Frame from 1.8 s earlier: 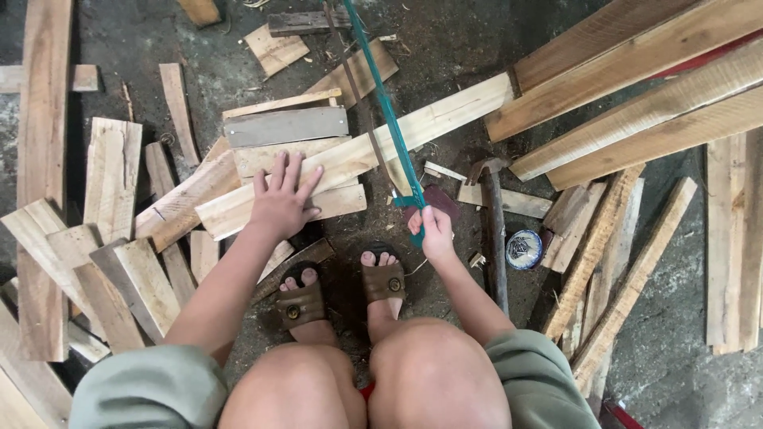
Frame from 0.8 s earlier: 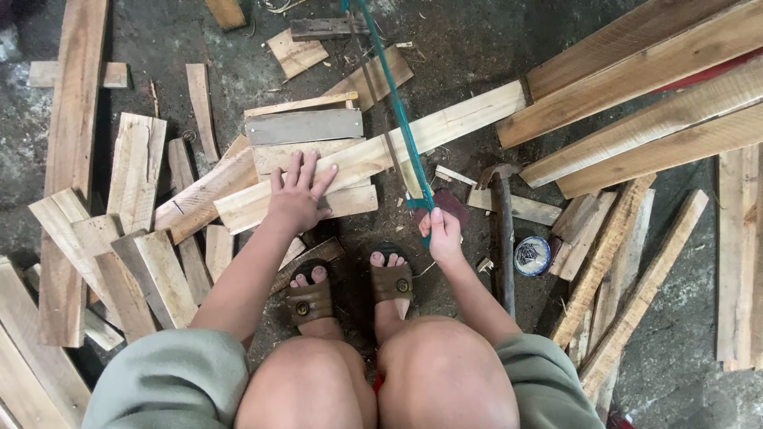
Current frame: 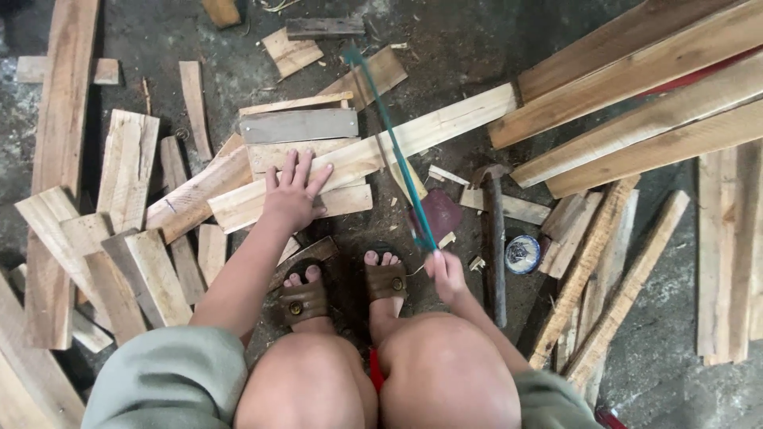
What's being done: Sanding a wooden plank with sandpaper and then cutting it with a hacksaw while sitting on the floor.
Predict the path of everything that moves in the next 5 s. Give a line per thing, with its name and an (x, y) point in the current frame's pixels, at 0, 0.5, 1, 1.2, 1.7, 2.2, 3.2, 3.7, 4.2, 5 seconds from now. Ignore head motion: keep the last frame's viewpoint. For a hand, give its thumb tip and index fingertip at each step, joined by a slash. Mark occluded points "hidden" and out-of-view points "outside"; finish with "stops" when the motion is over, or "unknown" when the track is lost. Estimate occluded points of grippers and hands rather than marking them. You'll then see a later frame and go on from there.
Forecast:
teal hacksaw: (396, 155) (405, 170) (410, 175) (397, 141) (387, 127) (386, 110) (396, 111) (395, 113) (400, 129) (416, 183)
left hand: (325, 206)/(328, 166) (328, 210)/(332, 167) (328, 200)/(333, 172) (329, 200)/(335, 170) (329, 204)/(335, 176) (333, 199)/(338, 172) stops
right hand: (441, 250)/(434, 273) (454, 259)/(451, 284) (456, 262)/(453, 287) (439, 230)/(436, 257) (432, 223)/(429, 249) (430, 208)/(428, 235) (439, 208)/(433, 237) (428, 216)/(426, 245) (436, 229)/(433, 255) (447, 270)/(443, 297)

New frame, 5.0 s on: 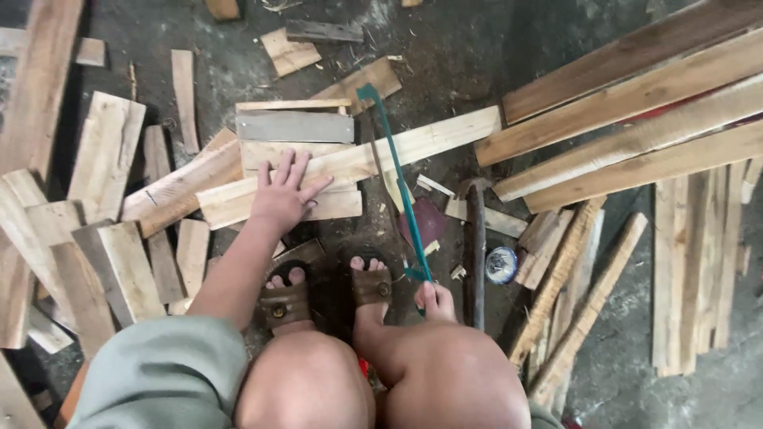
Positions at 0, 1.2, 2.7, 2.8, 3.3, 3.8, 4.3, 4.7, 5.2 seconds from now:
teal hacksaw: (399, 191) (399, 186) (393, 180) (392, 177) (397, 176) (397, 179) (381, 136) (390, 183) (386, 166)
long pale wooden plank: (352, 164) (355, 159) (356, 159) (356, 157) (356, 157) (358, 156) (354, 160) (354, 159) (356, 140)
right hand: (426, 276)/(420, 302) (425, 280)/(419, 304) (426, 269)/(419, 289) (426, 265)/(421, 287) (431, 250)/(428, 283) (428, 262)/(425, 295) (410, 219)/(406, 258) (423, 264)/(419, 300) (429, 249)/(429, 285)

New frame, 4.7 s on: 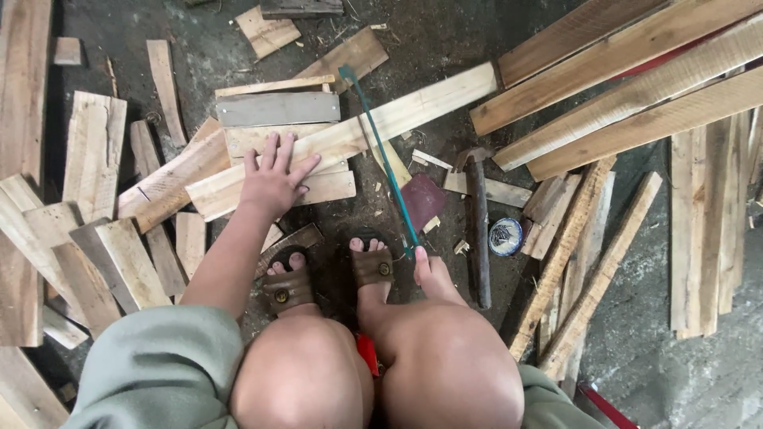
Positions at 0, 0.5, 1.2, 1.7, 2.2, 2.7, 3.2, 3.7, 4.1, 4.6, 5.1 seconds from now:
teal hacksaw: (385, 164) (380, 147) (392, 164) (386, 157) (390, 158) (391, 158) (393, 169) (374, 145) (370, 121) (372, 145) (387, 141)
long pale wooden plank: (345, 141) (345, 121) (347, 127) (347, 127) (348, 124) (345, 125) (344, 126) (344, 125) (343, 122) (340, 118) (340, 116)
right hand: (421, 247)/(418, 283) (426, 231)/(429, 268) (431, 237)/(434, 274) (427, 235)/(426, 277) (431, 229)/(437, 268) (432, 225)/(438, 263) (432, 237)/(430, 272) (417, 230)/(422, 262) (416, 202)/(418, 243) (415, 221)/(420, 260) (435, 203)/(443, 245)

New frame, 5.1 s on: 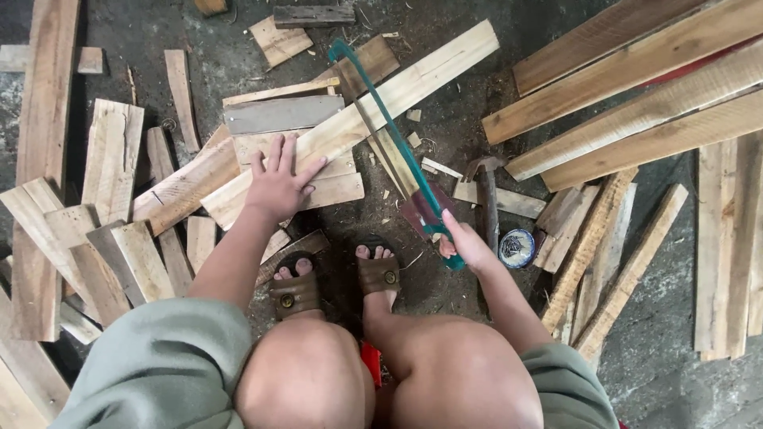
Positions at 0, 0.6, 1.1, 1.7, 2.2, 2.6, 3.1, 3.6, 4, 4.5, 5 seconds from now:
teal hacksaw: (397, 148) (404, 172) (401, 164) (380, 118) (374, 118) (392, 137) (382, 133) (390, 140) (381, 122) (405, 162) (386, 130)
long pale wooden plank: (352, 124) (356, 142) (356, 137) (356, 138) (358, 134) (357, 131) (355, 137) (356, 138) (356, 140) (353, 139) (351, 135)
right hand: (445, 209)/(452, 252) (440, 238)/(442, 280) (444, 227)/(448, 271) (411, 181)/(414, 223) (413, 194)/(417, 235) (431, 206)/(435, 243) (423, 206)/(425, 245) (430, 206)/(433, 246) (418, 199)/(417, 238) (438, 225)/(441, 267) (422, 203)/(426, 243)

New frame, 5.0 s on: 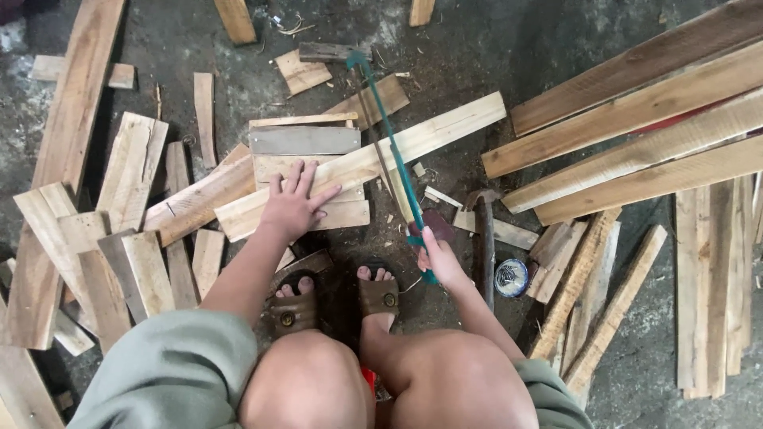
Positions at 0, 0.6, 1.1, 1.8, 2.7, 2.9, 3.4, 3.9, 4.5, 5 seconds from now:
teal hacksaw: (395, 161) (402, 175) (412, 213) (406, 178) (410, 216) (410, 222) (404, 212) (413, 212) (415, 209) (392, 171)
right hand: (427, 230)/(430, 269) (432, 234)/(434, 274) (438, 271)/(436, 303) (434, 249)/(430, 282) (439, 274)/(438, 306) (443, 283)/(443, 311) (441, 269)/(441, 300) (450, 273)/(450, 306) (449, 260)/(454, 301) (423, 235)/(428, 276)

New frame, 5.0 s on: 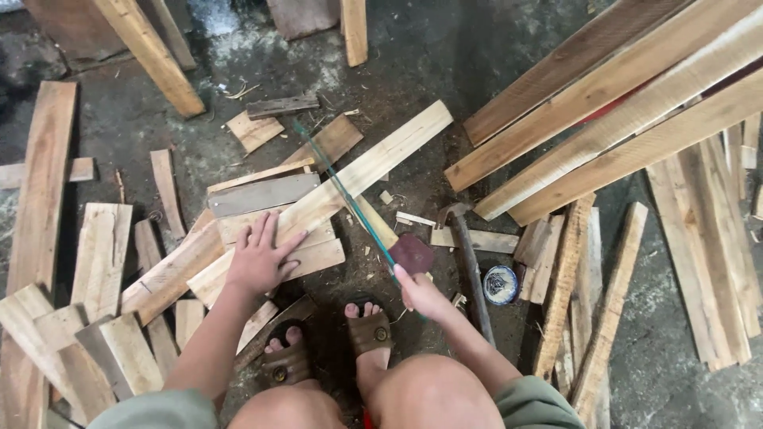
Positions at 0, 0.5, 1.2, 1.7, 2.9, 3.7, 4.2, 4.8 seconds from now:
teal hacksaw: (354, 209) (343, 189) (344, 190) (344, 192) (383, 249) (347, 175) (345, 179) (381, 238)
left hand: (299, 263)/(303, 233) (298, 261)/(304, 234) (297, 260)/(305, 234) (297, 260)/(305, 236) (290, 236)/(275, 210) (300, 221)/(288, 201) (296, 220)/(282, 194) (298, 220)/(279, 193)
right hand: (397, 267)/(409, 308) (390, 245)/(400, 286) (386, 246)/(398, 287) (388, 243)/(398, 283) (424, 305)/(432, 347) (390, 248)/(394, 285) (396, 253)/(399, 292) (422, 298)/(418, 316)

